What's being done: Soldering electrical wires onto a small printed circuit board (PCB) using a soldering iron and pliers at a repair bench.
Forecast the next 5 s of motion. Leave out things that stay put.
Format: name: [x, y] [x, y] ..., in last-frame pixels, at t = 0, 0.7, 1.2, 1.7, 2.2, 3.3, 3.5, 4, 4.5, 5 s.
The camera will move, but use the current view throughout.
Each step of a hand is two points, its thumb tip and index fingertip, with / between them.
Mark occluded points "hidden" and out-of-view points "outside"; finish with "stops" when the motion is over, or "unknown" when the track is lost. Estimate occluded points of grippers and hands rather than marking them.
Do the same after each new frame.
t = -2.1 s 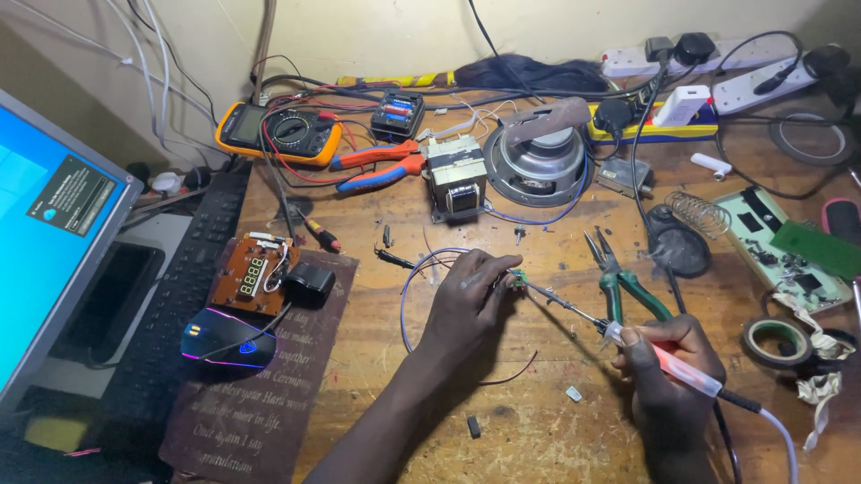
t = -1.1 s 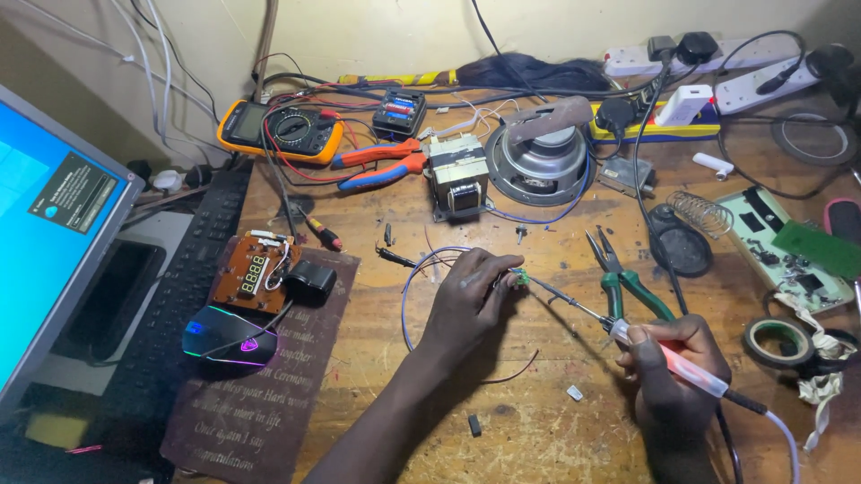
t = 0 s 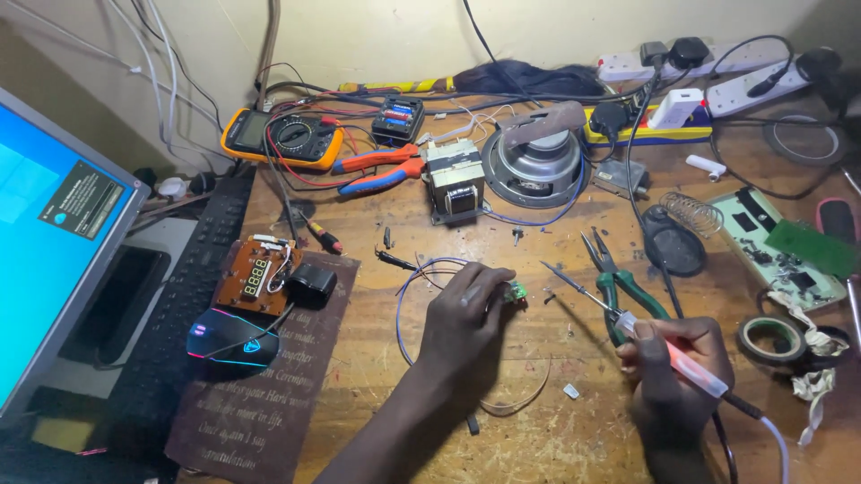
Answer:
soldering iron with translucent red-lit handle: [659, 347] [567, 288] [535, 269] [531, 251] [615, 316] [605, 339] stops
small green circuit board with wires: [517, 292] [511, 299] [503, 292] [511, 268] [512, 273] stops
slim black audio jack plug: [396, 259] [396, 265] [387, 292] stops
left hand: [515, 298]/[516, 278] [517, 302]/[509, 278] [480, 285]/[485, 269] [488, 252]/[489, 228] [490, 254]/[502, 234] [494, 254]/[503, 237] [496, 253]/[505, 235] stops
right hand: [644, 324]/[654, 328] [516, 330]/[556, 272] [505, 324]/[526, 261] [532, 298]/[526, 242] [590, 304]/[604, 298] [584, 324]/[598, 324] stops

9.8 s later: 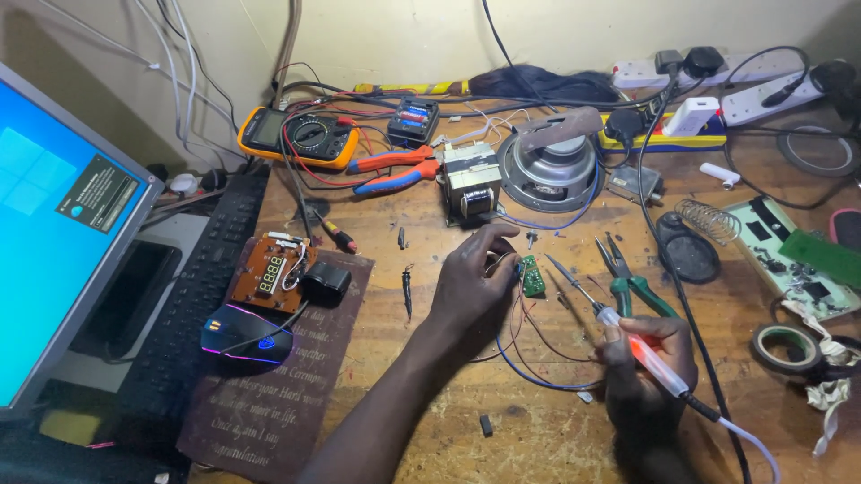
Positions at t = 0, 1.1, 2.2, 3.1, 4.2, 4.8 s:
soldering iron with translucent red-lit handle: [634, 342] [645, 293] [619, 273] stops
small green circuit board with wires: [531, 277] [534, 273] [561, 290] [562, 288] [565, 295] [563, 296]
left hand: [514, 258]/[520, 236] [539, 298]/[535, 255] [570, 322]/[568, 261] [552, 299]/[577, 271] [570, 323]/[572, 268] [570, 324]/[571, 267]
right hand: [613, 332]/[625, 327] [626, 282]/[637, 276] [582, 284]/[617, 260] [581, 282]/[617, 263] [582, 286]/[617, 266] [584, 289]/[612, 268]

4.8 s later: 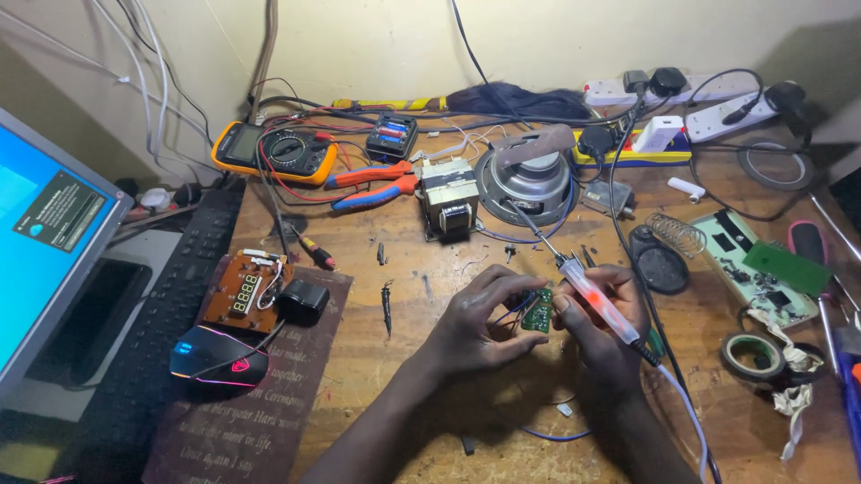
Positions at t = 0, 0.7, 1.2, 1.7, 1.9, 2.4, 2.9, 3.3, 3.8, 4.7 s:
soldering iron with translucent red-lit handle: [591, 290] [592, 291] [595, 293] [592, 293] [590, 293] [605, 322] [593, 336] stops
small green circuit board with wires: [538, 311] [540, 311] [541, 313] [541, 313] [541, 313] [501, 270] [491, 262] stops
left hand: [545, 339]/[544, 282] [546, 342]/[546, 283] [548, 343]/[549, 283] [548, 342]/[548, 282] [545, 344]/[547, 286] [513, 292]/[494, 249] [505, 284]/[480, 238] stops
right hand: [558, 303]/[585, 282] [563, 302]/[589, 278] [564, 304]/[591, 281] [562, 305]/[589, 280] [561, 305]/[587, 281] [590, 310]/[602, 309] [571, 327]/[584, 326] stops

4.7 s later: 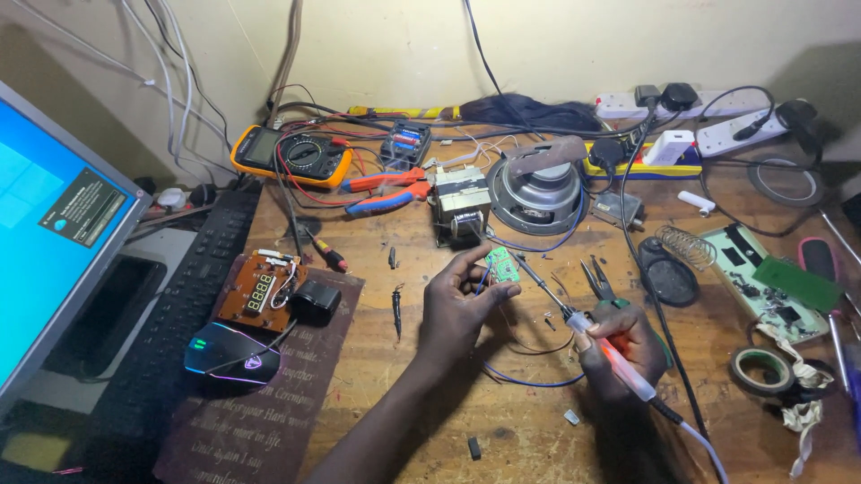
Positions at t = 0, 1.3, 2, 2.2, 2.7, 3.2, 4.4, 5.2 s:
soldering iron with translucent red-lit handle: [603, 347] [617, 350] [618, 352] [619, 353] [618, 352] [619, 352] [604, 299] [624, 347]
left hand: [516, 288]/[494, 244] [504, 279]/[494, 235] [493, 272]/[494, 233] stops
right hand: [582, 339]/[593, 336] [595, 343]/[611, 339] [599, 355]/[612, 338] [598, 353]/[610, 339] [598, 353]/[607, 340] [602, 357]/[611, 339] [592, 292]/[598, 284] [609, 341]/[613, 334]

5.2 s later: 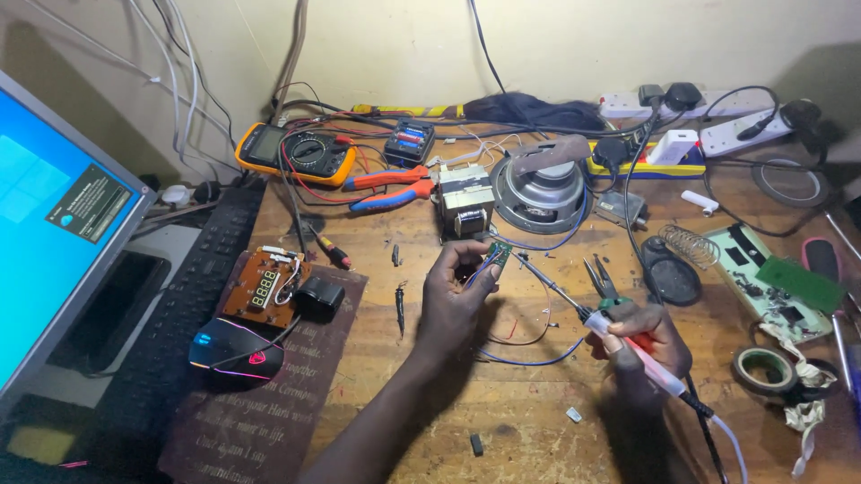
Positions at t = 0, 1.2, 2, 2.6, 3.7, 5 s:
soldering iron with translucent red-lit handle: [627, 346] [637, 336] [629, 329] [627, 329] [571, 268] [569, 264]
small green circuit board with wires: [496, 257] [496, 256] [498, 260] [500, 262] [515, 270] [519, 274]
left hand: [496, 268]/[490, 252] [487, 259]/[489, 248] [491, 261]/[494, 248] [492, 263]/[495, 250] [509, 269]/[515, 258] [510, 273]/[516, 261]
right hand: [611, 339]/[616, 333] [621, 331]/[632, 325] [615, 321]/[625, 317] [610, 322]/[621, 316] [534, 276]/[575, 259] [526, 283]/[572, 252]

